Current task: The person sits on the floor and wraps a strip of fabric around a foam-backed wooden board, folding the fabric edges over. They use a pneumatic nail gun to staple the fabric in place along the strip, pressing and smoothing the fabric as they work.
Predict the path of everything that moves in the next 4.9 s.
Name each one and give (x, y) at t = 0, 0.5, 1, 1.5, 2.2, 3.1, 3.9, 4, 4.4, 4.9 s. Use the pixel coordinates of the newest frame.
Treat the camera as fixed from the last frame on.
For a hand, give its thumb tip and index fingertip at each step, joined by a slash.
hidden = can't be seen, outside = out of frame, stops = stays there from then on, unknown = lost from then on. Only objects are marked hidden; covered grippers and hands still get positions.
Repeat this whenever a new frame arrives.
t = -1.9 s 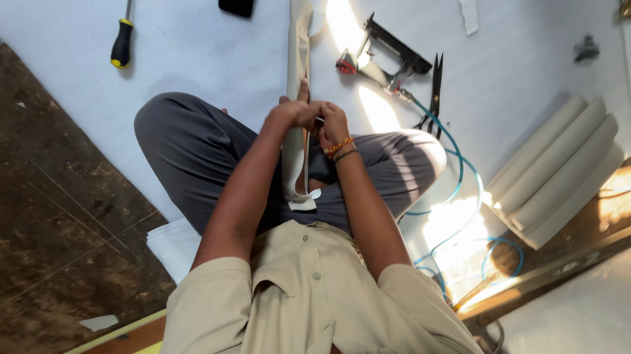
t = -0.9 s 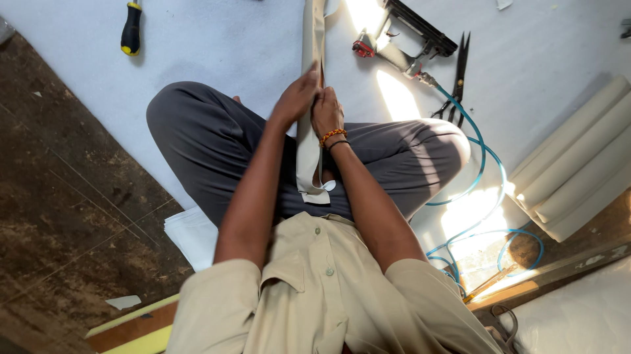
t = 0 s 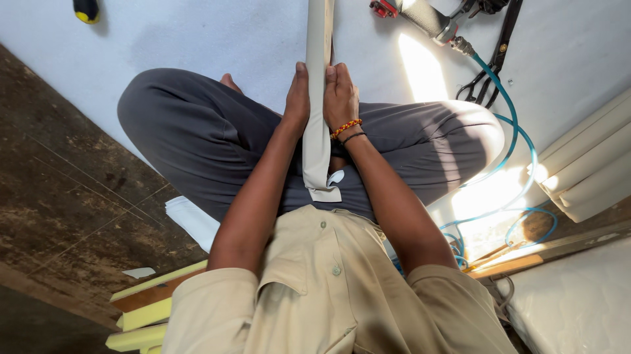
board wrapped in beige fabric: (318, 64) (321, 71) (317, 73) (317, 63) (310, 56) (315, 46) (315, 50) (314, 51) (315, 49) (316, 44)
grey and red pneumatic staple gun: (429, 12) (429, 12) (429, 12) (429, 12) (429, 12) (391, 35) (369, 56) (363, 62) (357, 67) (401, 13)
left hand: (303, 59)/(318, 60) (335, 135)/(296, 73) (326, 128)/(303, 68) (328, 122)/(309, 55) (321, 117)/(313, 59) (332, 122)/(316, 57) (333, 119)/(320, 57) (333, 120)/(320, 66) (334, 119)/(319, 74) (333, 118)/(323, 58)
right hand: (331, 64)/(331, 79) (335, 72)/(334, 85) (331, 72)/(331, 85) (330, 70)/(330, 83) (322, 66)/(323, 78) (406, 57)/(410, 27) (387, 83)/(385, 64) (383, 87)/(383, 69) (378, 91)/(376, 71) (411, 44)/(415, 12)

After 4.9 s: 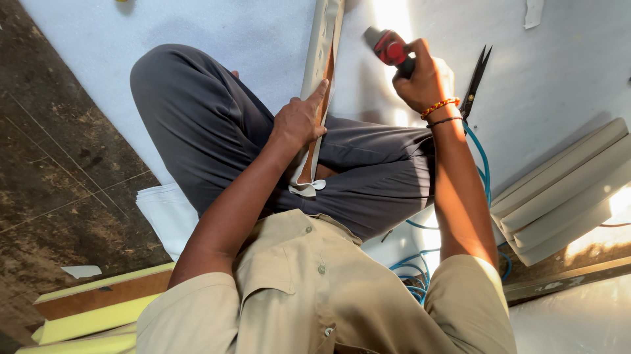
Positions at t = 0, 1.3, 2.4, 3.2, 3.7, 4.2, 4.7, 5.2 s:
board wrapped in beige fabric: (319, 65) (328, 47) (332, 46) (334, 53) (329, 63) (328, 82) (325, 74) (324, 78)
grey and red pneumatic staple gun: (394, 51) (410, 64) stops
left hand: (325, 133)/(324, 78) (331, 112)/(330, 55) (328, 102)/(310, 58) (329, 94)/(324, 62) (311, 55)/(333, 81) (321, 73)/(315, 58) (336, 96)/(310, 58) (339, 104)/(329, 64)
right hand: (400, 79)/(406, 53) (324, 82)/(322, 83) (331, 54)/(330, 72) (346, 56)/(337, 79) (342, 60)/(331, 79) (343, 76)/(332, 86) (339, 71)/(330, 79) (338, 70)/(324, 82)

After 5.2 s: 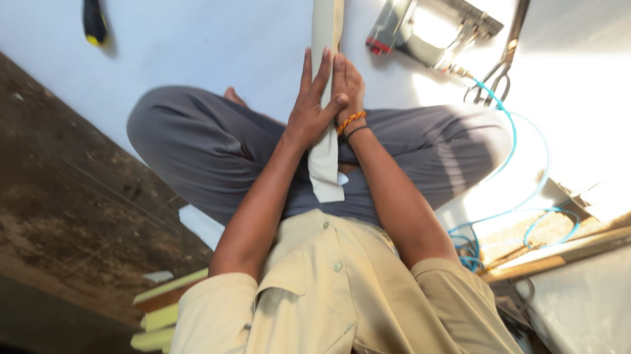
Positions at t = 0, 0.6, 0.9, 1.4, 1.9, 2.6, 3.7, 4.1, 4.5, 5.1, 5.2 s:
board wrapped in beige fabric: (324, 67) (316, 47) (318, 50) (321, 34) (321, 35) (322, 36) (321, 48) (322, 53) (328, 54) (332, 58) (331, 59)
grey and red pneumatic staple gun: (424, 29) (424, 29) (425, 25) (427, 12) (361, 56) (396, 35) (405, 15) (389, 37) stops
left hand: (346, 97)/(326, 52) (319, 84)/(322, 44) (322, 78)/(319, 42) (325, 76)/(320, 38) (325, 77)/(326, 61) (327, 74)/(324, 37) (329, 71)/(286, 31) (334, 70)/(299, 39) (341, 67)/(307, 43) (316, 87)/(313, 67) (321, 95)/(310, 68)
right hand: (339, 53)/(328, 67) (325, 49)/(318, 67) (386, 35)/(413, 15) (422, 39)/(434, 14) (378, 75)/(384, 64) (406, 63)/(409, 45) (394, 43)/(398, 8) (331, 97)/(334, 98) (337, 91)/(336, 101) (346, 86)/(330, 93) (344, 86)/(328, 93)

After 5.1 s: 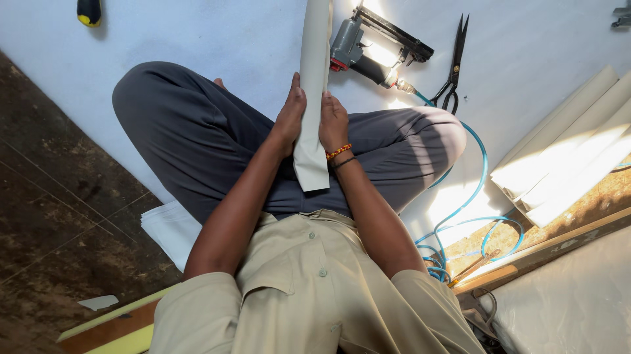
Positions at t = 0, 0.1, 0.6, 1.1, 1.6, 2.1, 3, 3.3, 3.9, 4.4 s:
board wrapped in beige fabric: (314, 64) (314, 63) (292, 34) (269, 39) (302, 55) (288, 49) (292, 61) (292, 66) stops
left hand: (300, 86)/(296, 75) (305, 92)/(293, 74) (282, 78)/(281, 56) (259, 70)/(266, 30) (287, 93)/(299, 65) (262, 86)/(275, 69) (268, 144)/(262, 82) (280, 142)/(264, 84) (288, 116)/(273, 82) (289, 139)/(260, 79)
right hand: (326, 87)/(311, 96) (325, 86)/(309, 95) (291, 56)/(281, 78) (271, 40)/(259, 64) (292, 67)/(284, 82) (280, 78)/(282, 102) (290, 110)/(283, 127) (292, 118)/(296, 137) (288, 110)/(291, 121) (298, 87)/(291, 105)

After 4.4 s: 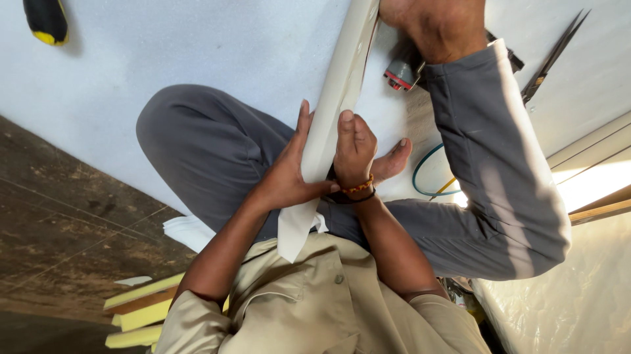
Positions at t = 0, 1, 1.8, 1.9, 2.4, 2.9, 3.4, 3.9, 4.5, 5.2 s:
board wrapped in beige fabric: (339, 88) (334, 81) (338, 73) (339, 73) (340, 75) (337, 79) (338, 76) (340, 70) (340, 70) (334, 96)
grey and red pneumatic staple gun: (406, 68) (406, 68) (397, 89) (393, 99) (403, 144) (380, 143) (384, 136) (406, 117) (396, 83) (397, 97)
left hand: (336, 186)/(301, 102) (328, 162)/(331, 118) (328, 156)/(333, 109) (327, 156)/(334, 110) (328, 156)/(336, 113) (327, 158)/(331, 121) (327, 158)/(333, 117) (329, 156)/(337, 112) (335, 154)/(334, 107) (282, 149)/(316, 127)
right hand: (348, 113)/(334, 126) (338, 98)/(328, 118) (393, 110)/(413, 87) (387, 127)/(407, 107) (407, 161)/(410, 146) (391, 164)/(394, 147) (393, 157)/(399, 136) (411, 152)/(432, 126) (400, 107)/(405, 92) (343, 150)/(345, 132)

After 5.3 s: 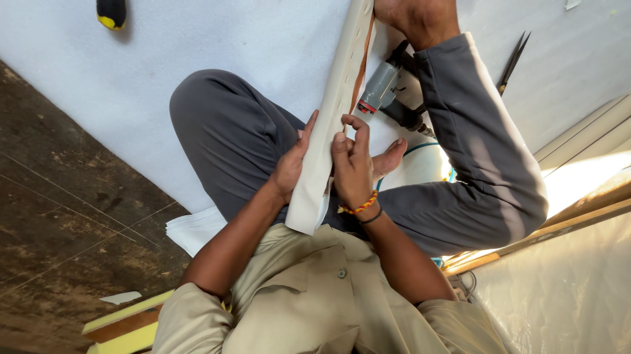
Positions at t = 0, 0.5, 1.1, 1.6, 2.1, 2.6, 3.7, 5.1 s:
board wrapped in beige fabric: (341, 87) (342, 96) (336, 99) (329, 96) (309, 80) (316, 72) (307, 75) (306, 76)
grey and red pneumatic staple gun: (391, 88) (391, 88) (391, 88) (391, 88) (391, 88) (391, 88) (391, 88) (378, 140)
left hand: (298, 129)/(322, 111) (303, 137)/(336, 140) (289, 178)/(301, 147) (304, 191)/(284, 154) (242, 165)/(240, 151) (240, 158)/(241, 141) (264, 175)/(263, 164) (266, 168)/(265, 169)
right hand: (341, 138)/(346, 123) (334, 150)/(335, 139) (319, 174)/(325, 163) (308, 176)/(313, 167) (275, 149)/(280, 131) (261, 166)/(261, 146) (269, 159)/(273, 151) (373, 170)/(374, 159)

